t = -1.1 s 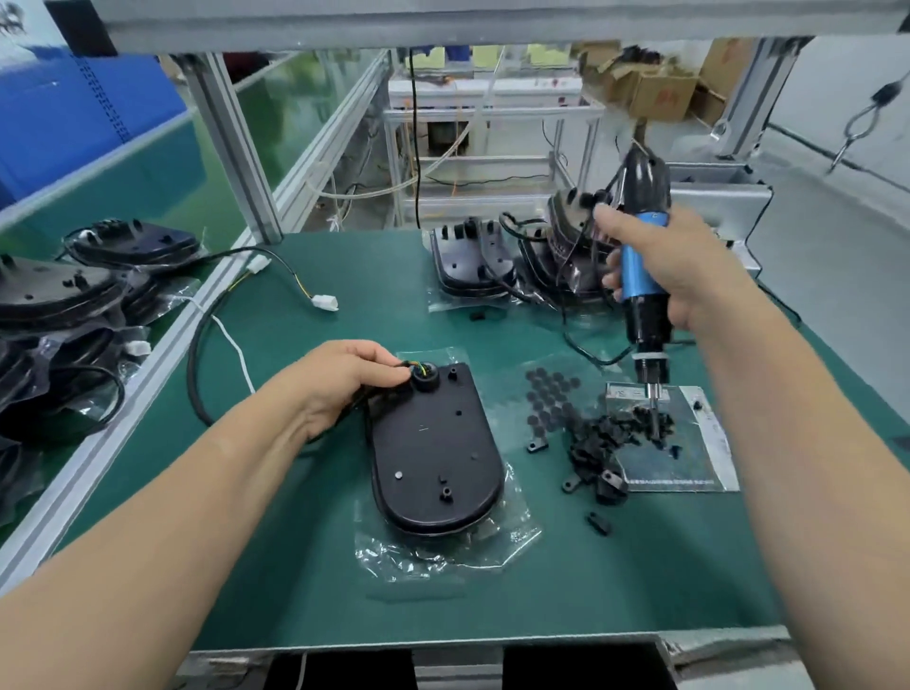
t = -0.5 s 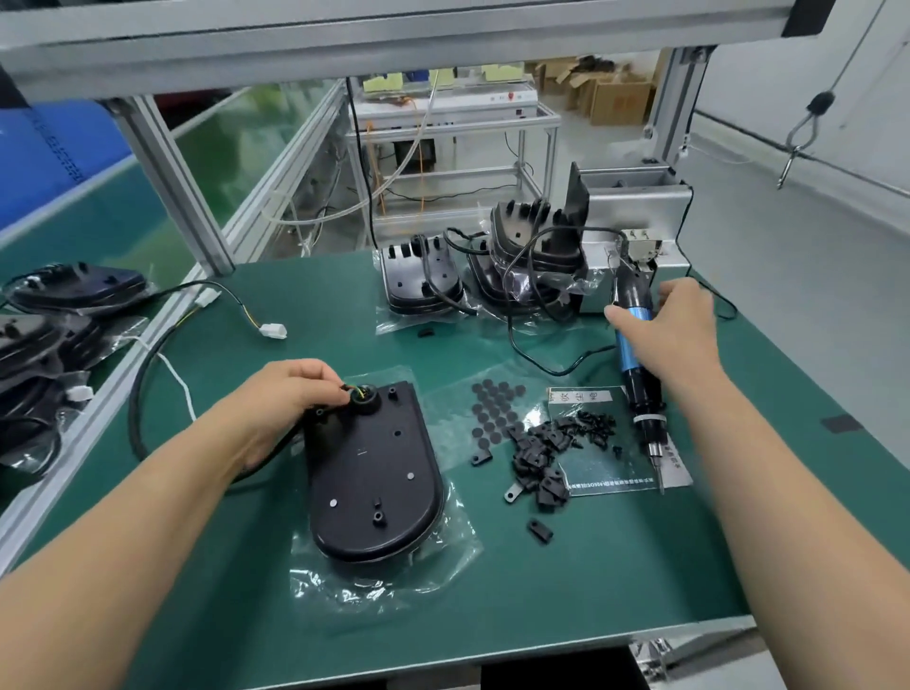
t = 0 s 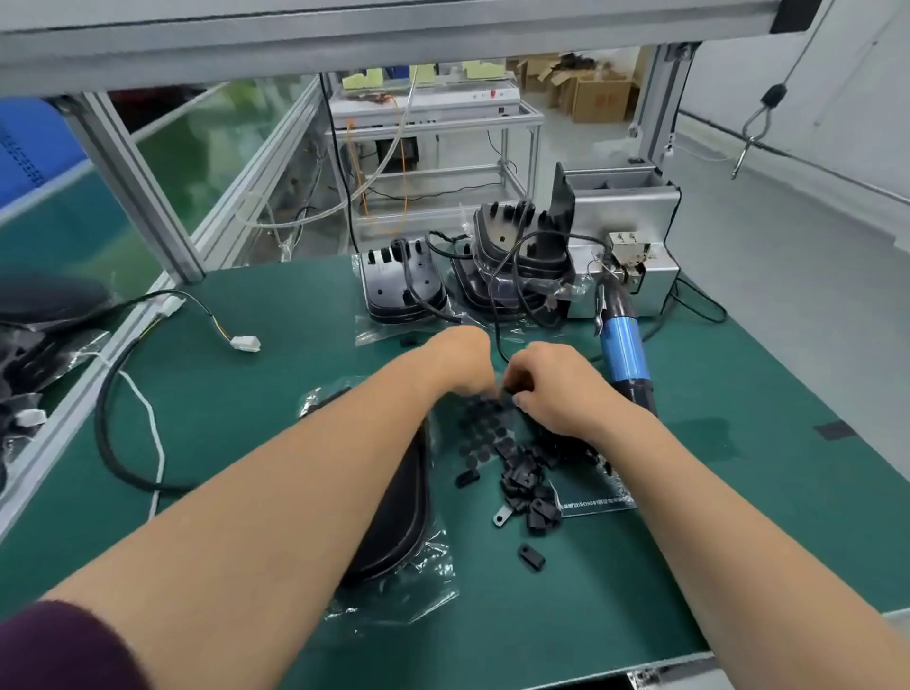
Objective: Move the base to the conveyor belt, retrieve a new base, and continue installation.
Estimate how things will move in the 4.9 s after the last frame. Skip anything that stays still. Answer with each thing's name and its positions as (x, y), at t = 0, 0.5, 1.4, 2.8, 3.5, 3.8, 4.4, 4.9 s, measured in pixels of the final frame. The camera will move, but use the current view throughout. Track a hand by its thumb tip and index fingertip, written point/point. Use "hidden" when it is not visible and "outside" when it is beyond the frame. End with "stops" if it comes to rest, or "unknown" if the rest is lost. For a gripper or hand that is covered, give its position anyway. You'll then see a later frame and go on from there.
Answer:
clear sheet of black round pads: (483, 424) (470, 421) (465, 411) (473, 420) (448, 442) stops
small black round adhesive pad: hidden hidden hidden (487, 387) (452, 391) (388, 420) (378, 442) (377, 447)
left hand: (494, 387)/(476, 376) (481, 381)/(491, 380) (483, 380)/(484, 377) (476, 386)/(481, 345) (406, 396)/(401, 388) (333, 442)/(351, 411) (351, 438)/(355, 399) (366, 437)/(366, 393)
right hand: (521, 390)/(506, 384) (491, 385)/(487, 366) (487, 379)/(485, 370) (487, 387)/(500, 393) (451, 393)/(457, 393) (388, 422)/(393, 422) (380, 443)/(377, 442) (378, 446)/(388, 445)

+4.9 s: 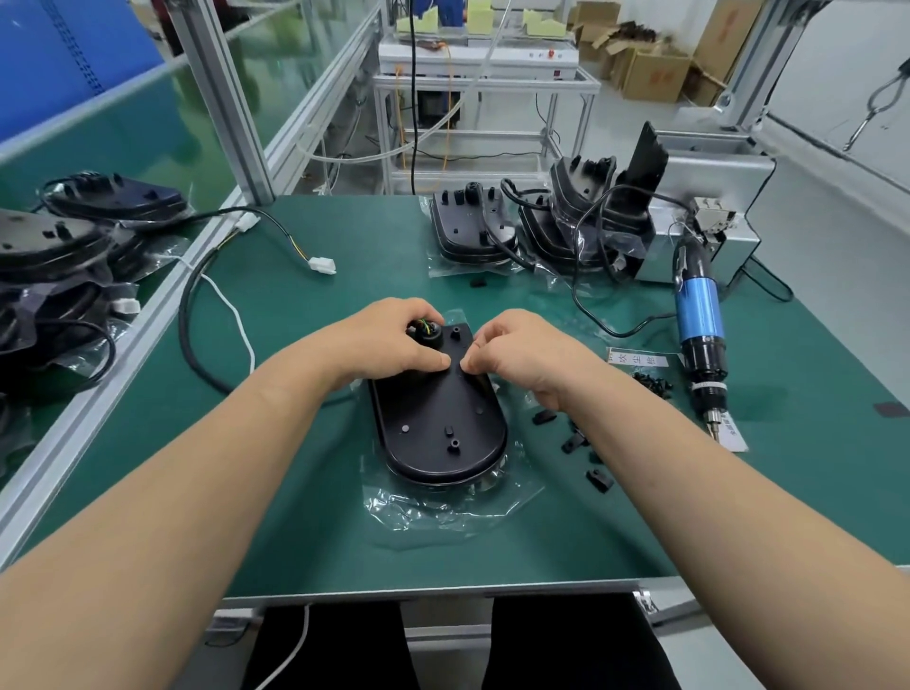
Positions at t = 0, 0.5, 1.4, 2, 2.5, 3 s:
right hand: (462, 367)/(474, 367) (464, 369)/(475, 374) (469, 364)/(474, 370) (463, 369)/(467, 371) (465, 364)/(470, 368) (443, 365)/(476, 346)

